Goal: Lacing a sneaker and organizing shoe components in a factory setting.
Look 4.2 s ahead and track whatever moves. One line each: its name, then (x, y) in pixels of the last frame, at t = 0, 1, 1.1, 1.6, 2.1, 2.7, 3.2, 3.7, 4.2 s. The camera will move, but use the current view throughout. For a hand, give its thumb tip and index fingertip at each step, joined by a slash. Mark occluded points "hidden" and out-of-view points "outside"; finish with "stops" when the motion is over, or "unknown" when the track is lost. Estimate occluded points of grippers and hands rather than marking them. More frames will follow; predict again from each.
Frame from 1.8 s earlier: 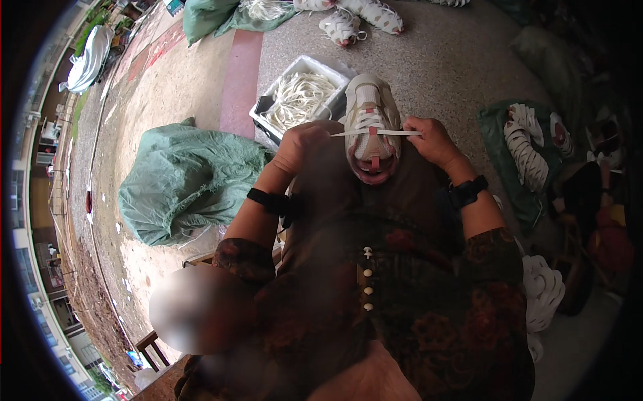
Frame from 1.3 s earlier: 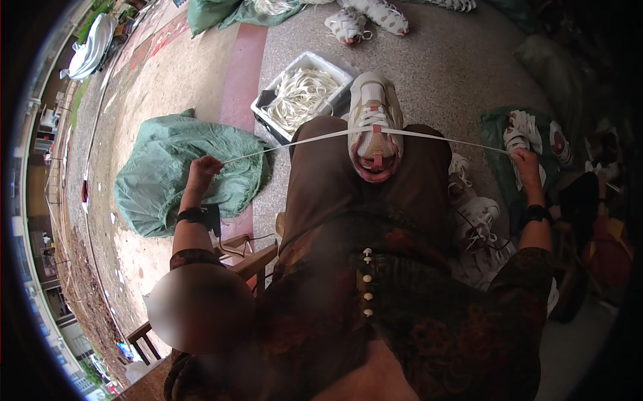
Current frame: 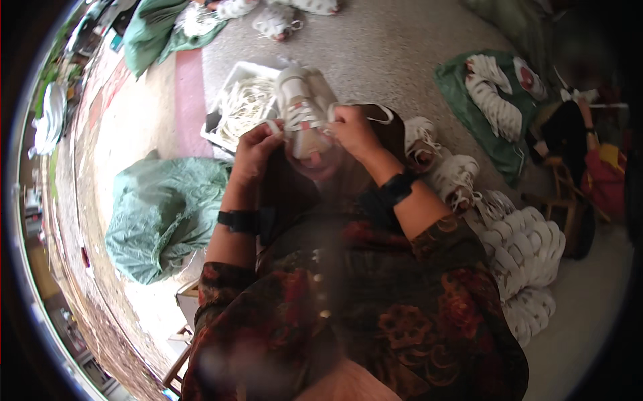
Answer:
stack of white and pink sneaker uppers: (306, 120) (308, 119) (306, 120) (309, 117) (305, 107) (305, 104) (307, 116) (307, 106) (300, 103)
white shoelace threaded in sneaker upper: (304, 118) (300, 119) (298, 119) (297, 118) (300, 114) (291, 118) (296, 121) (308, 113) (310, 111)
left hand: (278, 137)/(280, 136) (283, 139)/(286, 137) (283, 139)/(286, 138) (281, 136)/(285, 139) (289, 136)/(283, 137) (295, 146)/(289, 145) (288, 143)/(285, 142) (330, 145)/(321, 143) (319, 139)/(311, 141)
right hand: (324, 126)/(335, 129) (325, 116)/(330, 115) (322, 119)/(325, 115) (323, 132)/(327, 129) (317, 131)/(319, 130) (299, 139)/(300, 136) (331, 122)/(331, 122) (343, 119)/(348, 123) (349, 117)/(347, 120)

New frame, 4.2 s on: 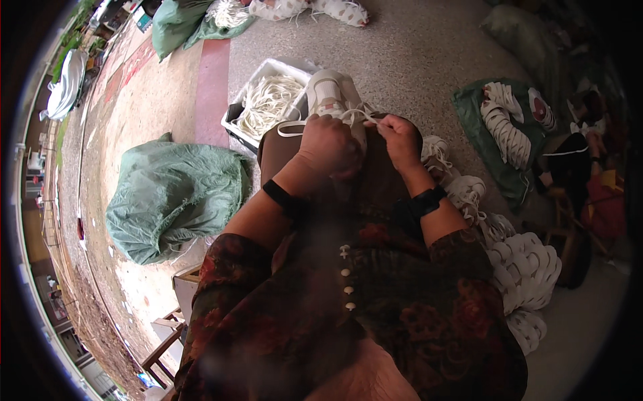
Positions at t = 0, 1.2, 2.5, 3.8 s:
stack of white and pink sneaker uppers: (333, 105) (337, 123) (337, 123) (336, 109)
white shoelace threaded in sneaker upper: (344, 113) (334, 130) (338, 127) (339, 122)
left hand: (348, 141)/(340, 141) (230, 170)/(228, 172) (245, 177)/(242, 178) (351, 144)/(345, 147)
right hand: (378, 125)/(376, 128) (425, 129)/(428, 132) (446, 118)/(446, 117) (359, 139)/(361, 137)

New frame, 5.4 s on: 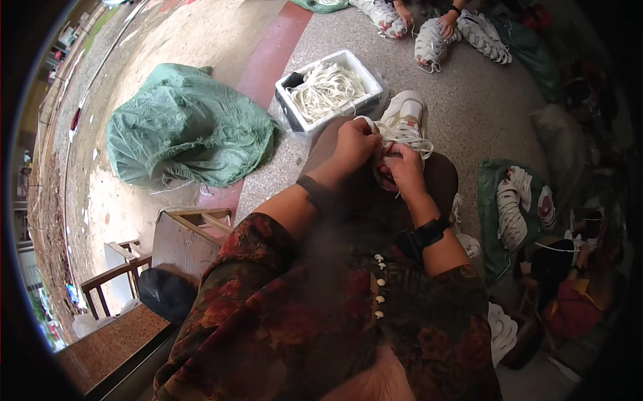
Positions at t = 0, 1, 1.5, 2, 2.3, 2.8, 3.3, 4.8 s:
white shoelace threaded in sneaker upper: (399, 134) (402, 133) (404, 136) (405, 138) (404, 138) (405, 137) (402, 138) (416, 147)
left hand: (376, 137)/(376, 136) (390, 149)/(382, 147) (384, 151)/(378, 144) (383, 150)/(380, 133) (384, 149)/(381, 122) (389, 150)/(380, 124) (373, 140)/(373, 139) (373, 135)/(376, 145)
right hand: (387, 158)/(385, 155) (389, 154)/(387, 148) (393, 181)/(394, 183) (390, 187)/(389, 187) (390, 198)/(393, 195) (393, 187)/(393, 185) (393, 189)/(393, 185) (383, 186)/(396, 171)

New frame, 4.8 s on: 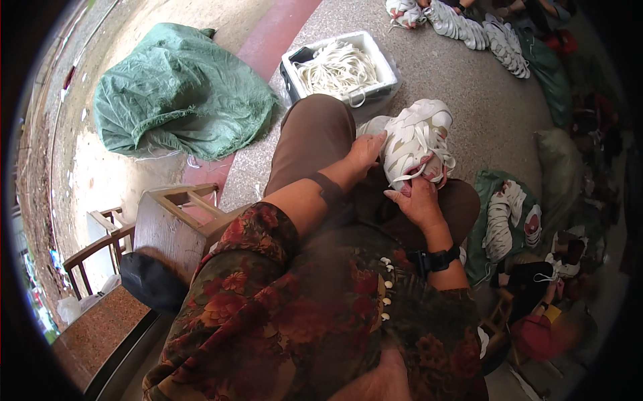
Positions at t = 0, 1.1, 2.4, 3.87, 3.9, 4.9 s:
stack of white and pink sneaker uppers: (414, 143) (422, 145) (424, 151) (435, 165) (435, 166) (418, 137)
loose white shoelace: hidden (342, 86) (213, 94) (253, 191) (251, 193) (256, 192)
left hand: (382, 133)/(383, 143) (357, 103)/(355, 103) (235, 98)/(240, 112) (424, 181)/(435, 160) (423, 180)/(434, 160) (391, 152)/(394, 139)
right hand: (387, 193)/(402, 179) (415, 188)/(419, 177) (424, 185)/(425, 163) (426, 219)/(426, 177) (426, 220)/(426, 176) (397, 172)/(403, 156)

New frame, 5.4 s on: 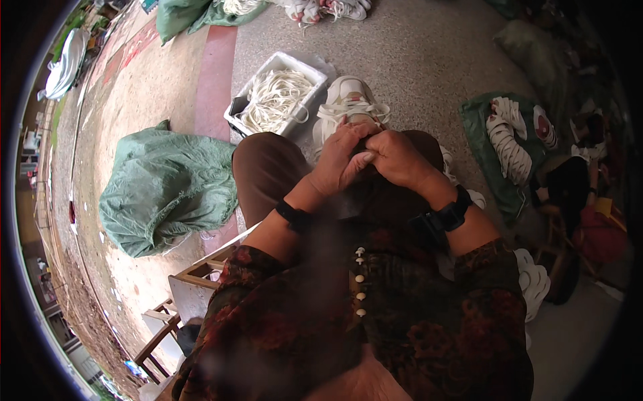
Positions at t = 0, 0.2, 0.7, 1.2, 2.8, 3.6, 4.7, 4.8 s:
stack of white and pink sneaker uppers: (347, 112) (361, 119) (370, 116) (371, 117) (360, 112) (331, 110) (334, 104) (336, 101)
white shoelace threaded in sneaker upper: (350, 109) (362, 108) (367, 112) (362, 117) (356, 109) hidden hidden hidden
stack of white and pink sneaker uppers: hidden hidden (436, 163) (433, 168) (479, 146) (402, 139) stops
loose white shoelace: (241, 237) (251, 225) hidden hidden hidden (242, 201) (241, 185) (242, 180)
left hand: (377, 159)/(376, 129) (371, 149)/(374, 142) (359, 142)/(360, 139) (357, 149)/(357, 146) (367, 136)/(371, 133) (385, 167)/(400, 143) (383, 154)/(403, 139) (385, 154)/(405, 138)
right hand: (365, 153)/(364, 153) (405, 123)/(406, 133) (423, 195)/(421, 193) (404, 189)/(414, 189) (497, 218)/(477, 196) (391, 227)/(394, 191) (390, 219)/(419, 219) (396, 224)/(419, 228)

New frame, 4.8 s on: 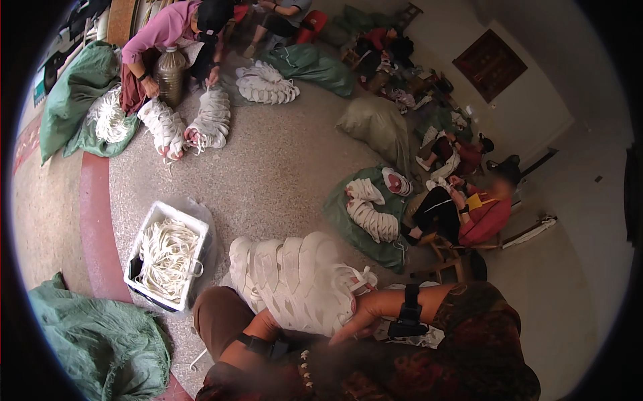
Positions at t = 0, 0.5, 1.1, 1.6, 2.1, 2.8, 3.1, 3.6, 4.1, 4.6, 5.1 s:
stack of white and pink sneaker uppers: (244, 266) (241, 281) (243, 294) hidden hidden hidden hidden hidden hidden hidden hidden
stack of white and pink sneaker uppers: (311, 284) (308, 288) (321, 296) (281, 297) (280, 311) (326, 335) (320, 330) (318, 307) (324, 320) (336, 317) (321, 312)
loose white shoelace: (199, 358) (202, 365) (230, 376) (261, 352) outside (347, 281) (323, 306) (332, 301) (332, 302) (333, 288) (333, 281)
left hand: (304, 298)/(310, 278) (308, 307)/(308, 284) (282, 309)/(279, 301) (252, 314)/(245, 302) (363, 328)/(353, 313) (349, 327)/(333, 284) (322, 318)/(314, 278) (332, 303)/(353, 273) (342, 286)/(340, 275) (341, 302)/(347, 284) (334, 288)/(339, 271)
right hand: (339, 339)/(353, 332) (343, 334)/(334, 314) (349, 325)/(322, 295) (297, 351)/(284, 319) (297, 356)/(292, 344) (371, 226)/(369, 240) (332, 300)/(333, 304) (327, 309)/(326, 304) (334, 314)/(338, 311) (338, 278)/(331, 278) (337, 290)/(330, 288)

